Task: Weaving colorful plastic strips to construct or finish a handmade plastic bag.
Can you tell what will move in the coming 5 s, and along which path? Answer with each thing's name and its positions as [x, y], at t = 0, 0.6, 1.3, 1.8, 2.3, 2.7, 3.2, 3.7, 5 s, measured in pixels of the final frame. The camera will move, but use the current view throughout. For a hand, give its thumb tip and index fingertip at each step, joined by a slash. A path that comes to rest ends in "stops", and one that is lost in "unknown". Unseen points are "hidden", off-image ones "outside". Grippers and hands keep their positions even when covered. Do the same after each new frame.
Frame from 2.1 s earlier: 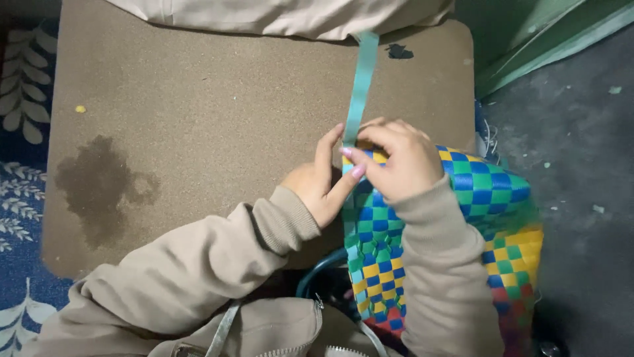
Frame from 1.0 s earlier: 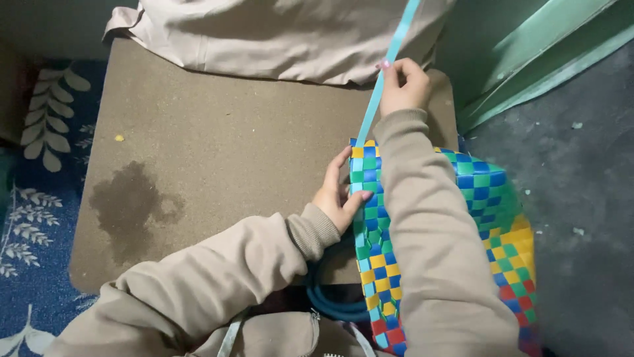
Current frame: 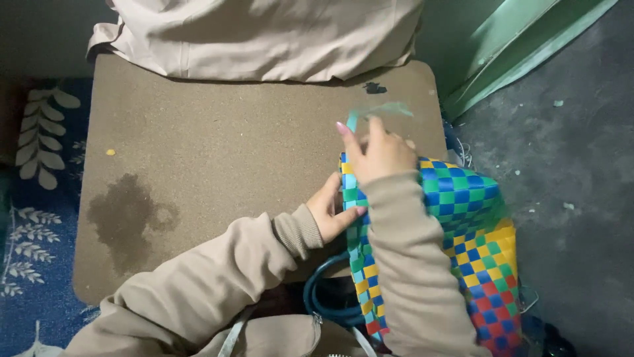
multicolored woven plastic bag: [456, 248] [418, 267] hidden hidden [485, 174] [465, 170] [455, 159] [437, 149] [446, 173]
light blue plastic strip: [362, 112] [366, 104] [366, 104] [366, 104] [366, 104] [366, 104] [366, 104] [366, 104] [371, 269]
left hand: [365, 207]/[359, 184] [379, 221]/[378, 193] [333, 171]/[373, 178] [319, 165]/[360, 162] [284, 155]/[332, 152] [327, 231]/[350, 201] [365, 230]/[367, 194] [381, 232]/[379, 198] [384, 228]/[397, 230]
right hand: [343, 128]/[369, 122] [390, 211]/[428, 184] unknown

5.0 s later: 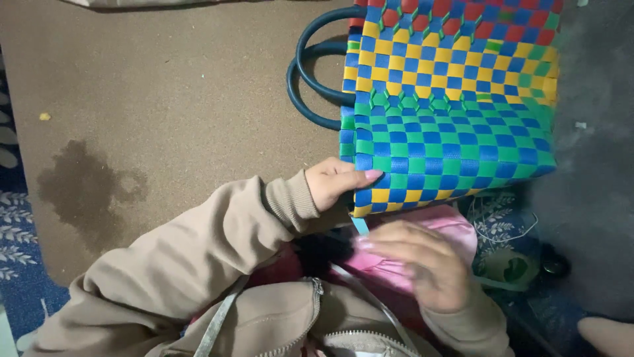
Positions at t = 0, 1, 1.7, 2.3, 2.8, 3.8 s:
multicolored woven plastic bag: [451, 99] [448, 95] [445, 98] [444, 97] [433, 97] [439, 85]
light blue plastic strip: [362, 228] [417, 274] [365, 240] [350, 253] [353, 263] [344, 239]
left hand: [377, 175]/[393, 175] [374, 185]/[396, 180] [373, 179]/[391, 175] [371, 182]/[392, 178] [362, 161]/[364, 186] [331, 139]/[361, 174]
right hand: [405, 271]/[364, 248] [475, 231]/[482, 172] [370, 236]/[364, 254] [363, 220]/[354, 238] [367, 232]/[359, 243] [337, 177]/[339, 170]

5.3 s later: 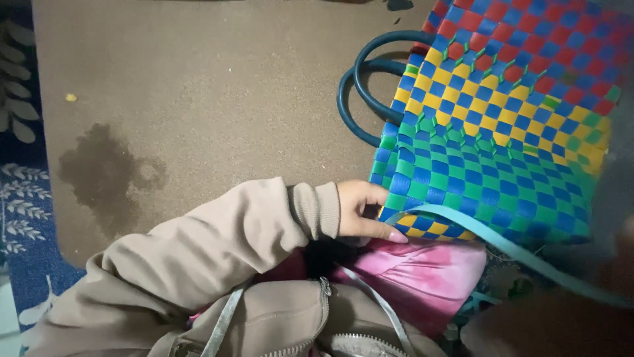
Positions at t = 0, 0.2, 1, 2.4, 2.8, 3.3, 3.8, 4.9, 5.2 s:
multicolored woven plastic bag: [495, 124] [500, 128] [510, 134] [510, 126] [505, 124] [514, 119] [517, 117] [509, 135] [511, 144]
light blue plastic strip: hidden [488, 285] [537, 188] [523, 246] [426, 117] [483, 229] [501, 278] [446, 321] [447, 324]
left hand: [402, 246]/[401, 236] [402, 244]/[412, 227] [412, 221]/[432, 209] [403, 211]/[409, 221] [399, 215]/[406, 221] [410, 219]/[396, 226] [407, 225]/[407, 228] [397, 219]/[396, 219] [402, 209]/[409, 206]

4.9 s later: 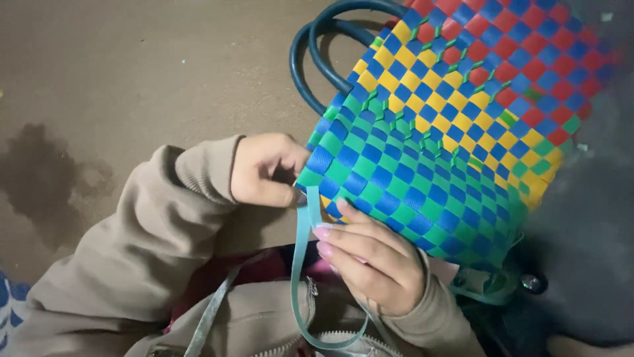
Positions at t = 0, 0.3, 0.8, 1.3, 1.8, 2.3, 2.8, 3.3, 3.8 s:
multicolored woven plastic bag: [451, 124] [448, 129] [474, 116] [438, 85] [448, 140] [429, 189] [425, 189] [423, 188] [391, 219]
light blue plastic strip: [312, 332] [320, 336] [241, 217] [183, 141] [232, 23] [242, 104] [275, 70] [179, 119] outside
left hand: [304, 198]/[303, 198] [308, 184]/[320, 185] [289, 92]/[277, 105] outside unknown
right hand: [329, 255]/[322, 247] [333, 256]/[332, 250] [287, 162]/[262, 133] [312, 26]/[299, 14] [329, 23]/[344, 66] [275, 73]/[289, 121] [280, 94]/[289, 125] [278, 76]/[298, 120] outside/[368, 39]

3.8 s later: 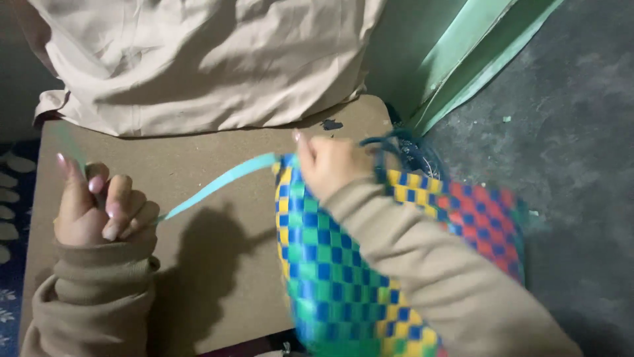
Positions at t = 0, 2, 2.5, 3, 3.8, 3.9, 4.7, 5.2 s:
multicolored woven plastic bag: [381, 263] [338, 304] [342, 302] [343, 302] [345, 298] stops
light blue plastic strip: [188, 201] hidden hidden [289, 191] [258, 161] [257, 164] [250, 144] [242, 146]
right hand: [296, 140]/[314, 174] [244, 202]/[269, 231] [244, 198]/[267, 226] [269, 198]/[273, 199] [260, 195]/[274, 215] [259, 200]/[272, 214] [260, 187]/[259, 196] [268, 184]/[262, 194]

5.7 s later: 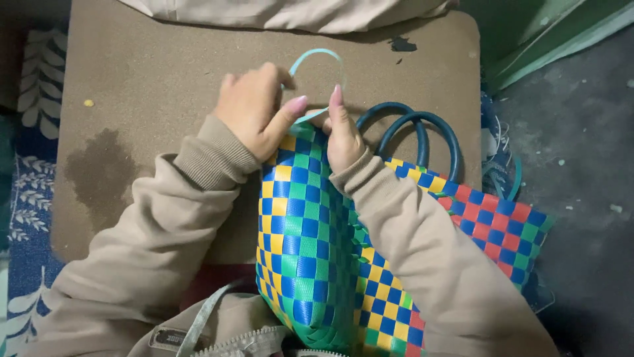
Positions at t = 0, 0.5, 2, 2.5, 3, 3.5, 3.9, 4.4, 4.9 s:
multicolored woven plastic bag: [376, 253] [378, 249] [382, 258] [382, 253] [381, 253] [379, 254] [389, 246] [388, 233] [370, 249]
light blue plastic strip: [322, 53] [331, 58] [317, 42] [316, 47] [318, 46] [307, 57] [370, 138] [275, 91] [295, 118]
left hand: [304, 97]/[292, 88] [300, 102]/[278, 119] [320, 136]/[292, 118] [318, 150]/[303, 120] [320, 150]/[307, 117] [314, 153]/[295, 121] [313, 153]/[299, 123] [268, 116]/[248, 89] [321, 131]/[314, 115]
right hand: [339, 91]/[304, 114] [344, 91]/[309, 111] [320, 105]/[323, 129] [309, 128]/[333, 127] [318, 121]/[347, 143] [373, 123]/[376, 142] [472, 136]/[468, 146] [430, 123]/[411, 128] [416, 108]/[403, 130]

